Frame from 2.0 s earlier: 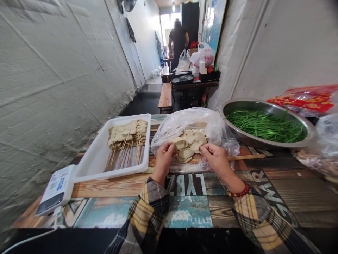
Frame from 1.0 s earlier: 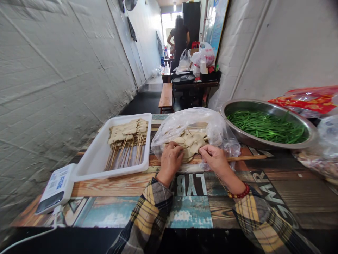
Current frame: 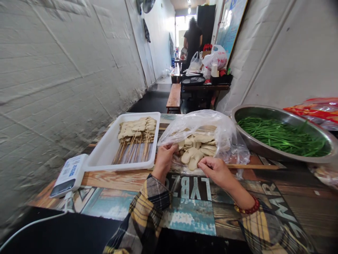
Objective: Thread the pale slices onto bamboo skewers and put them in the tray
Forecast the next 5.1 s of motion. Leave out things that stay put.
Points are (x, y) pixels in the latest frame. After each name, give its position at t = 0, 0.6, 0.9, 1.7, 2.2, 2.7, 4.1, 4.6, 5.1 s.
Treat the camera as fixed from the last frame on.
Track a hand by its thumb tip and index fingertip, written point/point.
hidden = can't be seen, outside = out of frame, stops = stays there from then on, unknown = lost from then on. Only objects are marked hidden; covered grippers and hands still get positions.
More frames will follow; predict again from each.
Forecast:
right hand: (199, 164)/(201, 171) (199, 166)/(201, 173) (199, 166)/(201, 173) (200, 166)/(201, 172) (200, 165)/(201, 171) (201, 166)/(201, 171) (202, 165)/(201, 170) (200, 164)/(200, 169) (198, 160)/(198, 164)

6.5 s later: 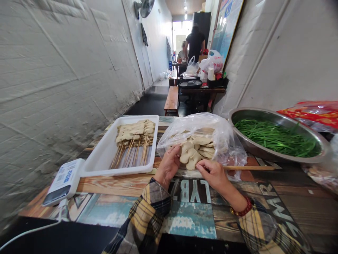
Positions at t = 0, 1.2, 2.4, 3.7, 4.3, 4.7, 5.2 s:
bamboo skewer loaded with pale slices: (190, 157) (189, 156) (206, 152) (196, 199) (194, 200) stops
pale oval slice: hidden hidden (178, 149) (179, 173) (175, 174) stops
left hand: (181, 146)/(183, 146) (184, 148)/(185, 146) (177, 149)/(178, 148) (178, 174)/(176, 170) (173, 176)/(169, 172) stops
right hand: (198, 165)/(197, 171) (196, 166)/(196, 173) (214, 160)/(215, 166) (208, 218)/(207, 226) (204, 218)/(204, 226) stops

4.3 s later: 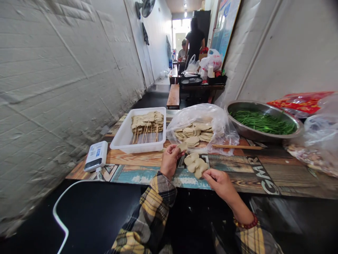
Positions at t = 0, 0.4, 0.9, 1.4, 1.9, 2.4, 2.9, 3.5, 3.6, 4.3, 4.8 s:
pale oval slice: (182, 147) (182, 147) (182, 148) (182, 147) (184, 147) (183, 149) (183, 150) (183, 150) (183, 150) (186, 151) (188, 151)
left hand: (181, 148)/(177, 147) (180, 148)/(178, 148) (180, 148)/(177, 148) (182, 148)/(179, 148) (183, 149)/(180, 149) (181, 148)/(180, 148) (181, 149)/(180, 149) (182, 150)/(180, 150) (182, 150)/(180, 150) (184, 152)/(182, 151) (183, 149)/(184, 149)

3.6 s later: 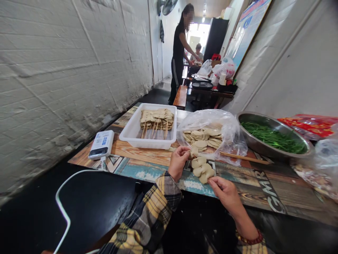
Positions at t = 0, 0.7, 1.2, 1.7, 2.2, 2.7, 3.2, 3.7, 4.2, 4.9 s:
bamboo skewer loaded with pale slices: (202, 169) (203, 169) (204, 167) (204, 167) (202, 167) (202, 166) (201, 164) (205, 157) (202, 157) (200, 155)
left hand: (193, 152)/(190, 151) (194, 153)/(192, 153) (194, 151)/(194, 151) (196, 152)/(195, 153) (195, 152)/(196, 155) (192, 149)/(196, 154) (200, 158)/(196, 153) (200, 157)/(199, 155) (202, 159)/(200, 155) (198, 156)/(199, 152)
right hand: (210, 181)/(208, 186) (211, 180)/(209, 187) (213, 179)/(211, 186) (212, 179)/(210, 185) (209, 178)/(207, 185) (210, 177)/(208, 185) (208, 178)/(204, 181) (213, 176)/(208, 177) (211, 176)/(206, 178) (209, 177)/(204, 177)

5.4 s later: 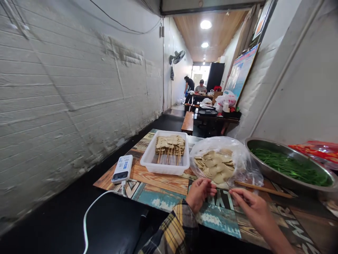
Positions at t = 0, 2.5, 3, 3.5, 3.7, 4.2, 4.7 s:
left hand: (208, 179)/(210, 183) (217, 181)/(216, 181) (218, 180)/(217, 180) (219, 180)/(218, 180) (217, 180)/(216, 180) (216, 180)/(215, 181) (215, 180)/(213, 179)

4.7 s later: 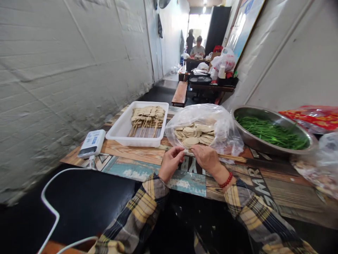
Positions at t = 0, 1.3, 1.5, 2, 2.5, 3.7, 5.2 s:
thin bamboo skewer: (203, 155) (198, 153) (194, 150) (196, 146) (205, 151) (210, 157) (204, 158)
left hand: (185, 152)/(185, 151) (178, 148)/(176, 153) (171, 146)/(168, 150) (175, 148)/(172, 151) (194, 157)/(194, 160) (189, 138)/(186, 137) (189, 133)/(185, 131)
right hand: (192, 150)/(192, 151) (203, 151)/(204, 152) (212, 150)/(211, 151) (210, 141)/(207, 135) (220, 134)/(215, 133) (201, 146)/(196, 141) (198, 151)/(191, 142)

